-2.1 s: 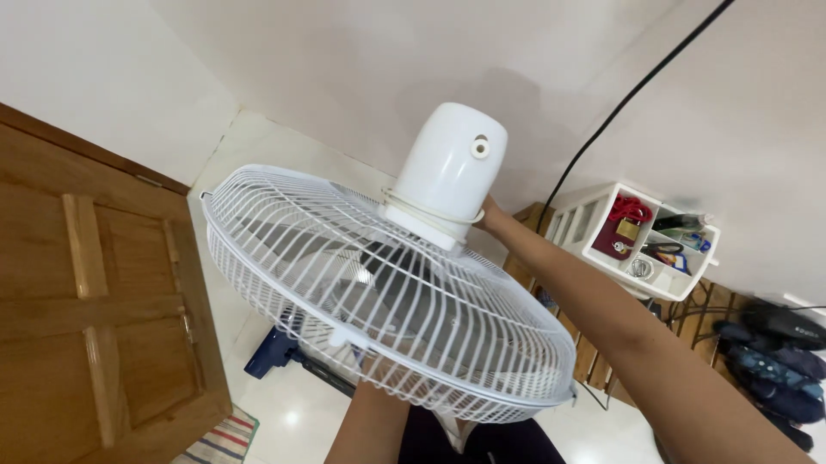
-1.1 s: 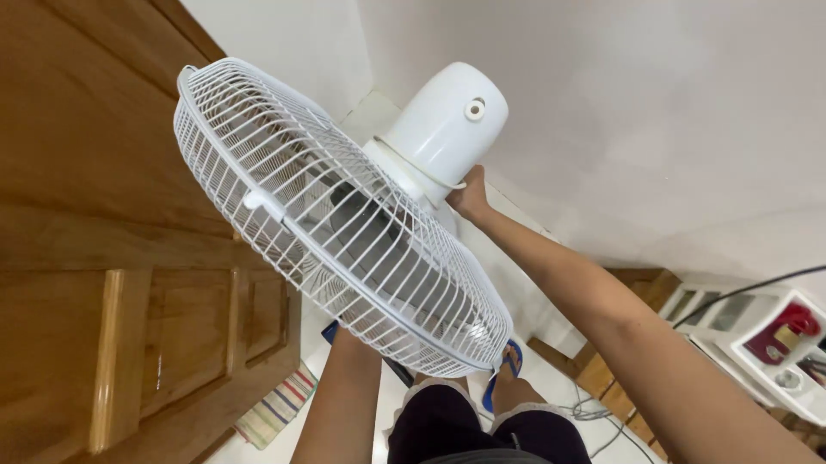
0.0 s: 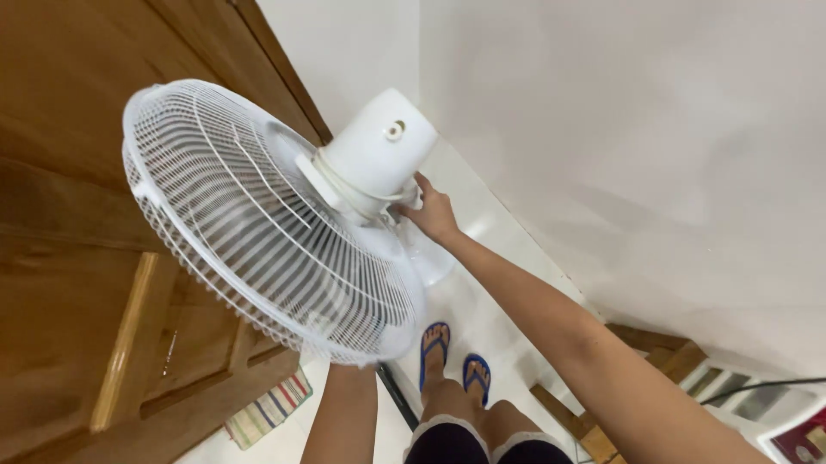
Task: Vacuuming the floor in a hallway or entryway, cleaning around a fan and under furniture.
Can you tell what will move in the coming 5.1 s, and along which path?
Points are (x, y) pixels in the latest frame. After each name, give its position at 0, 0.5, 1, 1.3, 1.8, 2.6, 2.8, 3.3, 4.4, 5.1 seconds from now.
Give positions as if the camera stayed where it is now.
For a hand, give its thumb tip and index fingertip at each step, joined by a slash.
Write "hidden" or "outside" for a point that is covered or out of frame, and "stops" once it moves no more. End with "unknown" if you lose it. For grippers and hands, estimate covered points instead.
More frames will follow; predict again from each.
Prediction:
white pedestal fan: (310, 213) (345, 158) stops
blue and black stick vacuum cleaner: (398, 397) (398, 397) (398, 397) (398, 397) (398, 397) outside outside outside outside outside
left hand: (399, 277)/(376, 250) (388, 312)/(373, 283) (376, 412)/(389, 375) (355, 451)/(370, 414) outside outside outside outside outside outside
right hand: (395, 207)/(417, 170) (419, 299)/(439, 281) (427, 419)/(450, 413) outside outside outside outside outside outside outside

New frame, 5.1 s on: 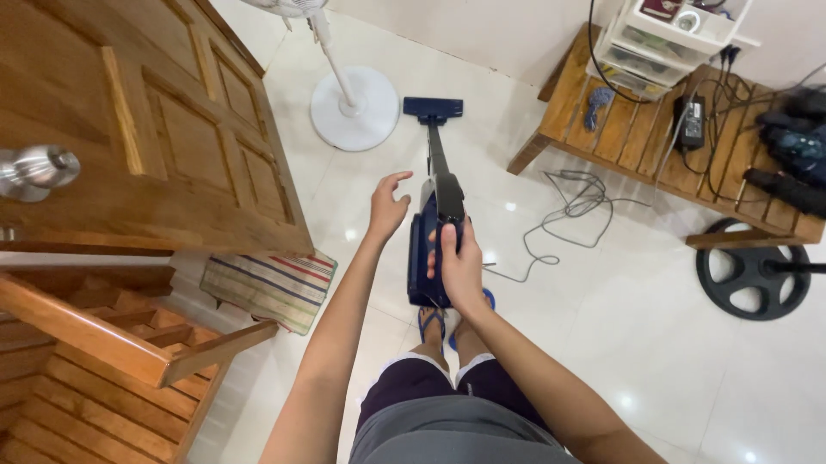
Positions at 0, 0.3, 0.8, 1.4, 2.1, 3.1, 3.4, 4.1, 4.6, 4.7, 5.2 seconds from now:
blue and black stick vacuum cleaner: (439, 213) (419, 172) (374, 115) (379, 138) (385, 112) (428, 229) (428, 182) (438, 133) (452, 128) (449, 128) (456, 122)
left hand: (407, 197)/(412, 173) (385, 167)/(385, 151) (354, 111)/(357, 102) (405, 106)/(415, 119) (406, 88)/(412, 93) (426, 201)/(448, 179) (423, 157)/(447, 135) (443, 136)/(447, 103) (457, 136)/(462, 107) (458, 133)/(463, 99) (460, 121)/(464, 104)
right hand: (448, 223)/(442, 216) (419, 172)/(414, 181) (362, 106)/(360, 113) (369, 97)/(366, 119) (360, 84)/(358, 102) (430, 190)/(422, 207) (424, 156)/(423, 171) (426, 99)/(437, 112) (439, 89)/(442, 109) (431, 96)/(436, 112) (430, 106)/(438, 118)

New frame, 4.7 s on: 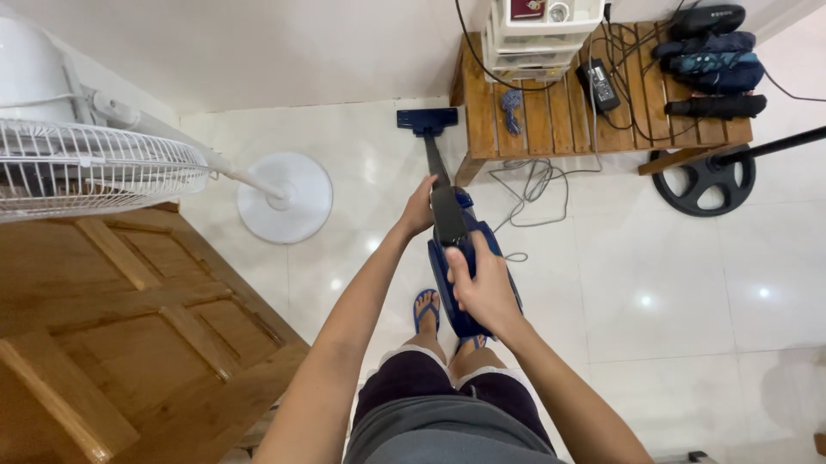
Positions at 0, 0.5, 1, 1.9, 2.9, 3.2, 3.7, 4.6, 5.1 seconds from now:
blue and black stick vacuum cleaner: (454, 226) (464, 225) (461, 227) (501, 314) (553, 298) (485, 247) (459, 238) (547, 278) (672, 295)
left hand: (448, 203)/(438, 169) (452, 200)/(449, 183) (451, 202)/(450, 180) (468, 257)/(480, 241) (465, 250)/(471, 212) (409, 254)/(394, 227) (386, 253)/(375, 231) (486, 230)/(502, 209) (569, 258)/(576, 247)
right hand: (451, 248)/(456, 249) (457, 261)/(463, 256) (455, 247)/(456, 246) (544, 346)/(520, 333) (580, 302)/(563, 294) (471, 254)/(482, 256) (434, 257)/(445, 255) (582, 311)/(599, 325) (793, 389)/(770, 364)

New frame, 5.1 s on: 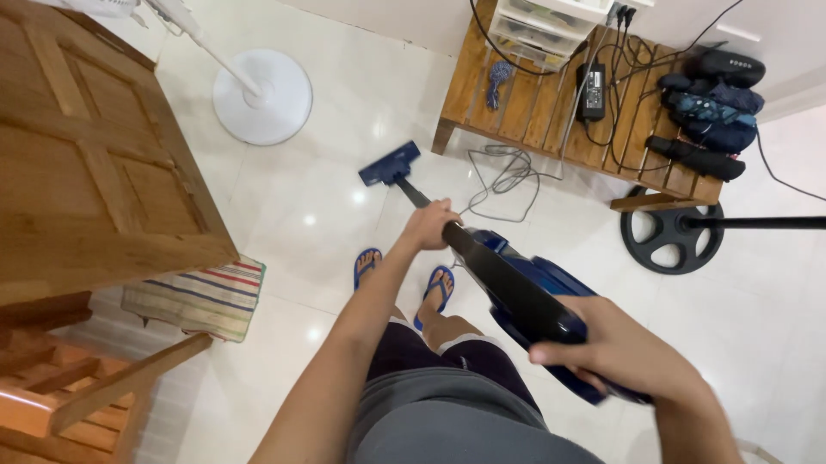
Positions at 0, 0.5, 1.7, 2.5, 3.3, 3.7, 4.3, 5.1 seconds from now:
white pedestal fan: (219, 62) (219, 62) (219, 62) (219, 62) (219, 62) outside outside outside
blue and black stick vacuum cleaner: (503, 277) (490, 271) (351, 177) (290, 79) (303, 101) (284, 62) (309, 33) (379, 89)
left hand: (450, 234)/(459, 225) (433, 224)/(437, 218) (343, 187)/(332, 178) (299, 128)/(287, 120) (253, 122)/(253, 111) (232, 70)/(237, 64) (255, 58)/(255, 59) (309, 89)/(314, 90)
right hand: (524, 355)/(527, 337) (522, 358)/(526, 340) (337, 241)/(348, 196) (209, 7)/(253, 12) outside outside outside outside

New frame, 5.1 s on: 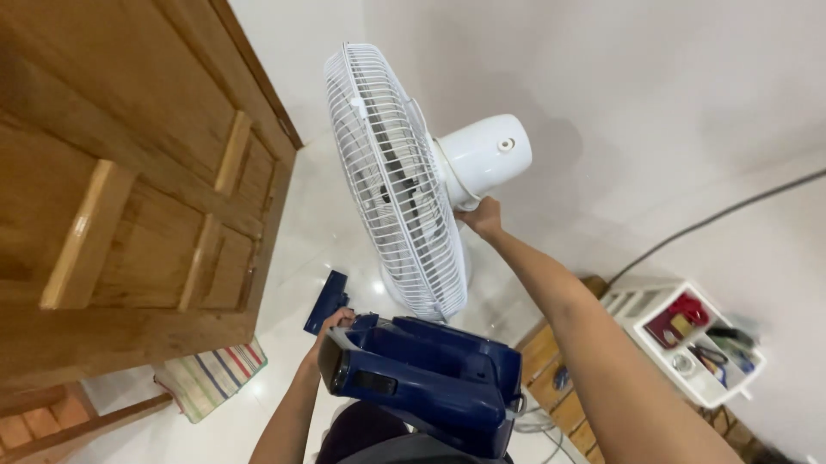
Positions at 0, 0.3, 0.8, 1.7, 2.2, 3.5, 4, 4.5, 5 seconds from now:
white pedestal fan: (419, 180) (443, 211) (462, 219) (489, 228) stops
blue and black stick vacuum cleaner: (407, 367) (419, 391) (421, 378) (384, 441) (273, 438) outside outside outside outside
wooden panel door with silver knob: (129, 206) (129, 206) (129, 206) (129, 206) (129, 206) outside outside outside (71, 252)
left hand: (353, 312)/(355, 317) (369, 335)/(367, 325) (367, 335)/(364, 323) (338, 371)/(348, 353) (269, 362)/(277, 335) (5, 284)/outside (33, 289)/outside (114, 305)/(97, 287) (179, 315)/(183, 283)
right hand: (450, 213)/(463, 203) (477, 224)/(485, 205) (500, 228)/(504, 221) outside outside outside outside outside outside

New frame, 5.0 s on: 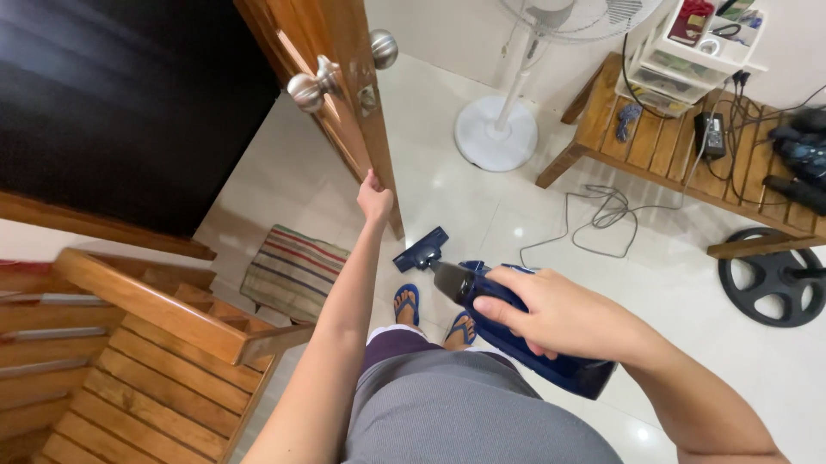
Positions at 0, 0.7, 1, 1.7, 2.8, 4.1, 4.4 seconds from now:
blue and black stick vacuum cleaner: (484, 296) (502, 238) (492, 207) (450, 214) (479, 168) (337, 98) (354, 98)
wooden panel door with silver knob: (338, 90) (354, 35) (459, 32) stops
left hand: (385, 188)/(370, 168) (430, 169)/(431, 142) (444, 201)/(455, 184) (418, 219)/(414, 206) (438, 181)/(431, 164) (329, 114)/(319, 89) (346, 123)/(339, 113)
right hand: (474, 302)/(478, 296) (493, 261)/(493, 241) (481, 226)/(483, 208) (428, 207)/(427, 180) (511, 162)/(508, 146) (327, 70)/(338, 69) (350, 66)/(353, 53)

